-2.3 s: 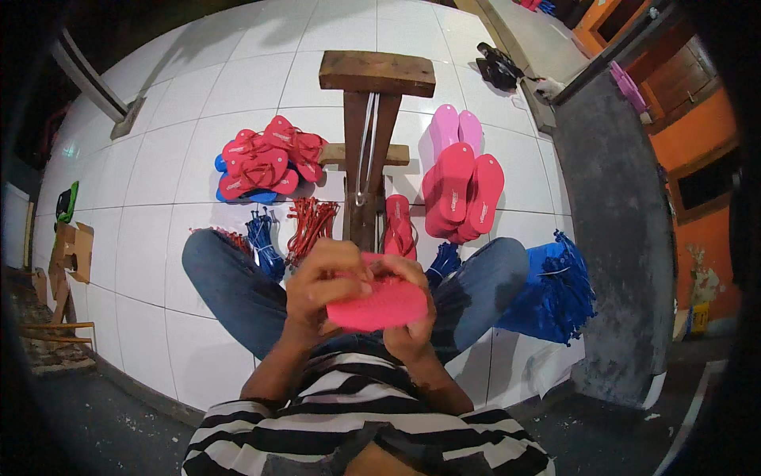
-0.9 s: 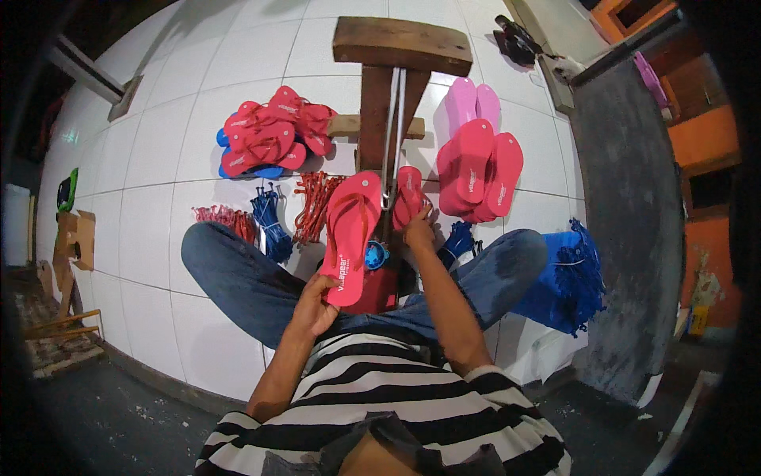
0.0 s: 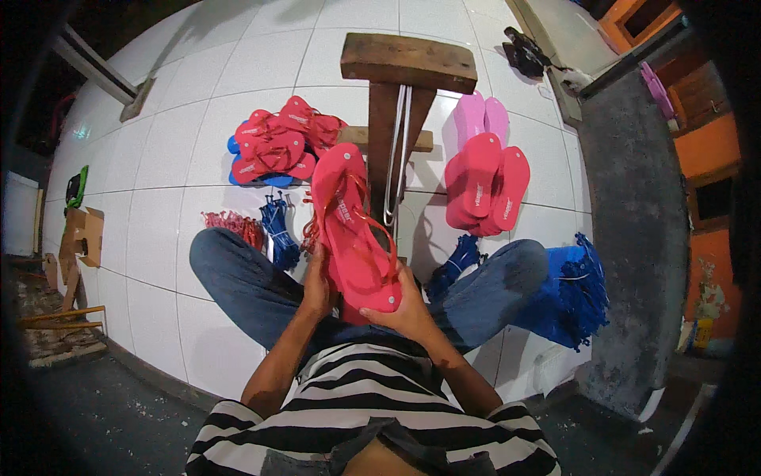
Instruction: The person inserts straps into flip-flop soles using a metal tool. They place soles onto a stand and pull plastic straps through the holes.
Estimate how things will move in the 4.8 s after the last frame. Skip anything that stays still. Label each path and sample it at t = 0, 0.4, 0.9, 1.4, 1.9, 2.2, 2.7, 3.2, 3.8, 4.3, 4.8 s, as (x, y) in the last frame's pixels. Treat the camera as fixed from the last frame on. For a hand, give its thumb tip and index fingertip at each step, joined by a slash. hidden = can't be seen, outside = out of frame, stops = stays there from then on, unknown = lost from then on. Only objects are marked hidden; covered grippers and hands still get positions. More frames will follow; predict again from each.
red flip-flop with strap: (338, 190) (308, 190) (335, 262) (295, 158) (275, 154) (268, 156) stops
red flip-flop with strap: (360, 252) (334, 239) (343, 206) (282, 120) (263, 126) (259, 121) stops
red flip-flop sole: (479, 174) (479, 174) (479, 174) (479, 174) (487, 167) (485, 164) (426, 212) (393, 216) (395, 204) (396, 93) (392, 61)
left hand: (314, 243)/(331, 229) (295, 235)/(309, 220) (313, 251)/(325, 241) (293, 162)/(290, 157) (275, 157)/(274, 151) (327, 160)/(325, 152) (419, 224)/(414, 179) (384, 291)/(362, 250) (396, 239)/(372, 199) (408, 86)/(328, 33) (342, 143)/(335, 129)
right hand: (365, 310)/(391, 254) (331, 296)/(361, 235) (351, 263)/(382, 210) (366, 243)/(389, 202) (465, 184)/(489, 184) (460, 180)/(491, 179) (390, 258)/(437, 233) (404, 263)/(418, 238) (416, 247)/(437, 212) (419, 125)/(451, 123) (506, 182)/(533, 190)

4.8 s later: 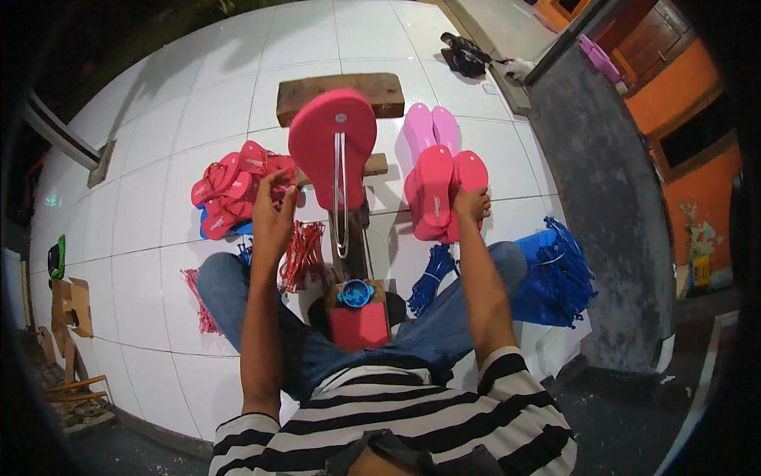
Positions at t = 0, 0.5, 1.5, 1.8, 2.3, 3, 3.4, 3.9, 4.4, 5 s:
red flip-flop sole: (470, 181) (384, 283) (349, 235) (341, 197) (345, 106) stops
red flip-flop sole: (435, 186) (435, 186) (435, 186) (435, 186) (429, 173) (380, 246) (348, 287) (343, 273) (336, 239) (329, 158)
left hand: (292, 185)/(284, 172) (359, 298)/(356, 268) (338, 254)/(312, 222) (330, 187)/(290, 179) (301, 197)/(290, 200) (368, 250)/(353, 220) (346, 295)/(344, 273) (340, 290)/(323, 274) (343, 256)/(311, 222) (334, 147)/(258, 102)
right hand: (460, 185)/(489, 186) (366, 292)/(418, 254) (366, 270)/(395, 204) (359, 202)/(405, 140) (400, 184)/(429, 167) (370, 298)/(412, 264) (368, 299)/(382, 259) (361, 282)/(371, 256) (365, 263)/(380, 221) (355, 162)/(415, 118)

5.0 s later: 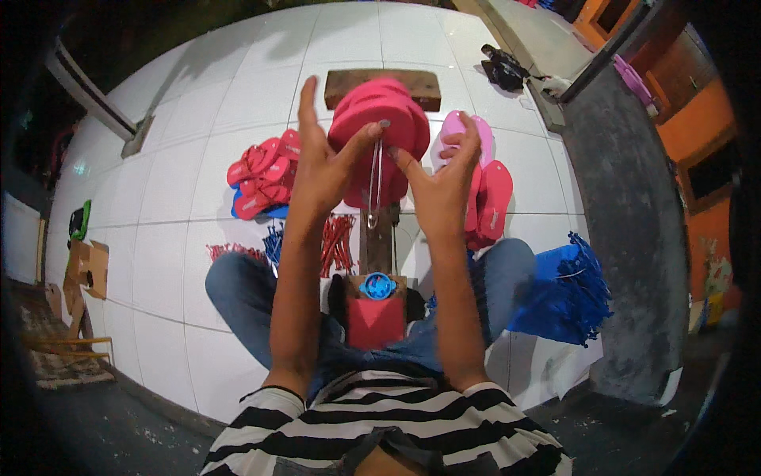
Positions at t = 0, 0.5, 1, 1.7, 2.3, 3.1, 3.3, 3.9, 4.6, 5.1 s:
red flip-flop sole: (378, 145) (370, 107) stops
red flip-flop sole: (495, 200) (500, 188) (496, 194) (407, 286) (389, 264) (379, 200) (382, 208) (379, 197) (377, 181) (379, 154)
left hand: (383, 137)/(315, 89) (330, 169)/(292, 127) (324, 194)/(321, 177) (376, 291)/(374, 257) (368, 274)/(365, 252) (361, 206)/(330, 176) (359, 207)/(329, 167) (336, 125)/(302, 84) (328, 109)/(314, 68) (322, 90)/(327, 63)
right hand: (400, 156)/(458, 121) (478, 183)/(505, 181) (485, 206)/(515, 207) (427, 277)/(445, 257) (386, 284)/(412, 253) (381, 230)/(419, 170) (393, 225)/(424, 167) (438, 159)/(433, 111) (435, 131)/(419, 89) (420, 100)/(422, 80)

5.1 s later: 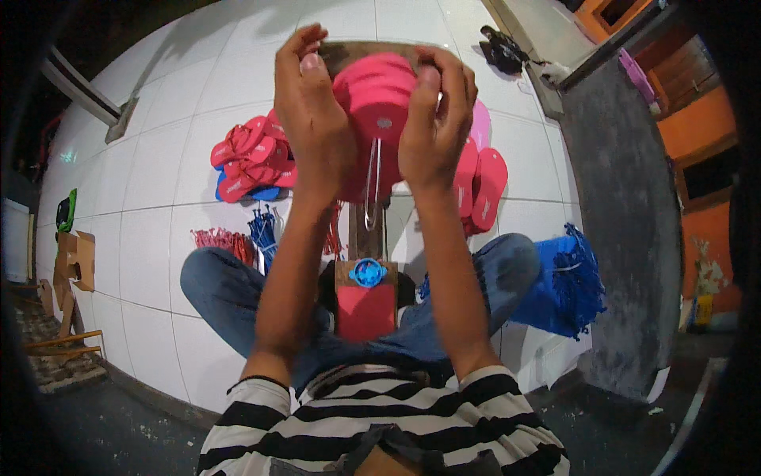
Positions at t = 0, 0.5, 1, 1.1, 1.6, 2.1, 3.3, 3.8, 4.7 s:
small bunch of red straps: hidden hidden (308, 218) (309, 218) (378, 230) (389, 253) (395, 354) (385, 292) (366, 315)
red plastic strap: hidden hidden hidden hidden hidden hidden hidden (424, 264) (341, 242)
left hand: (311, 62)/(317, 32) (319, 238)/(306, 233) (313, 219)/(303, 214) (313, 223)/(305, 215) (344, 251)/(319, 215) (355, 237)/(363, 230) (352, 354)/(339, 360) (377, 296)/(379, 293) (337, 230)/(333, 235)
right hand: (425, 76)/(427, 54) (407, 231)/(405, 228) (374, 233)/(375, 223) (358, 236)/(359, 218) (388, 215)/(382, 215) (398, 233)/(376, 233) (430, 369)/(429, 366) (424, 263)/(411, 267) (358, 261)/(356, 244)

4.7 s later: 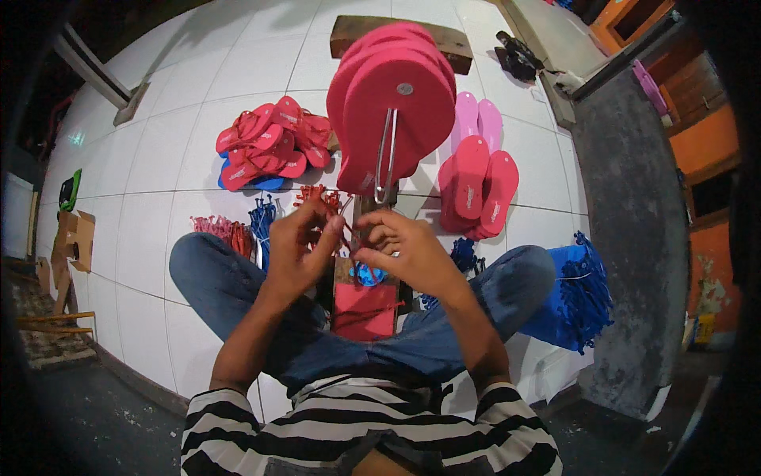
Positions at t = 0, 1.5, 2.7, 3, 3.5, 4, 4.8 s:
red flip-flop sole: (395, 117) (395, 117) (401, 111) (417, 102) (420, 107) (424, 112) (394, 144)
red plastic strap: (346, 232) (319, 238) (379, 197) (442, 215) (409, 176) (420, 164) hidden
left hand: (342, 218)/(338, 224) (282, 160)/(288, 181) (370, 120)/(382, 65) (397, 91)/(395, 52) (387, 104)/(397, 68) (431, 72)/(413, 53) (371, 128)/(375, 110)
right hand: (362, 253)/(362, 236) (362, 243)/(357, 226) (396, 215)/(396, 197) (413, 186)/(414, 168) (410, 184)/(412, 167) (406, 187)/(435, 136) (379, 195)/(411, 122)

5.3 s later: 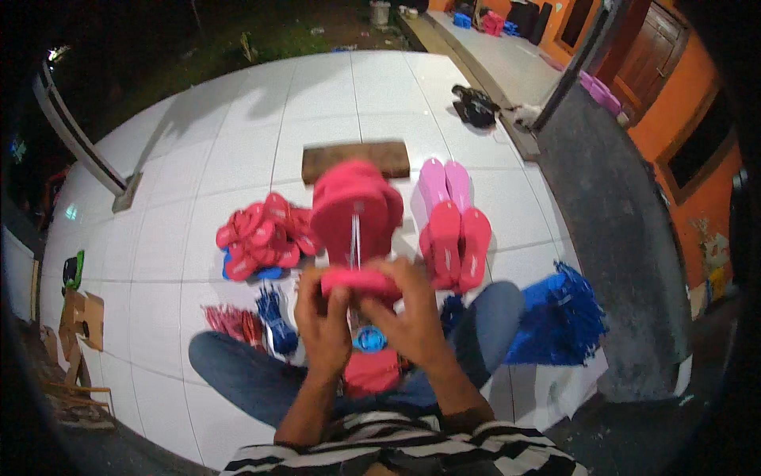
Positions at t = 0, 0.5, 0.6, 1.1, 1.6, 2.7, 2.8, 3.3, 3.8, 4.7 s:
red flip-flop sole: (360, 286) (367, 263) (376, 279) (361, 327) (424, 325) (393, 295) (399, 270) (376, 235) stops
red plastic strap: hidden hidden hidden (374, 347) hidden (367, 356) (368, 344) (369, 311) (384, 305) (393, 333)
left hand: (350, 282)/(345, 272) (356, 263)/(348, 252) (365, 286)/(354, 273) (354, 332)/(335, 317) (327, 343)/(314, 319) (363, 308)/(342, 281) (369, 285)/(349, 261) (356, 289)/(353, 285) (332, 342)/(333, 339) (330, 252)/(326, 235)
right hand: (370, 299)/(374, 266) (367, 279)/(376, 248) (375, 319)/(385, 282) (361, 359)/(372, 342) (423, 342)/(410, 312) (379, 313)/(406, 258) (378, 293)/(417, 233) (372, 296)/(409, 274) (409, 332)/(409, 340) (378, 319)/(386, 308)

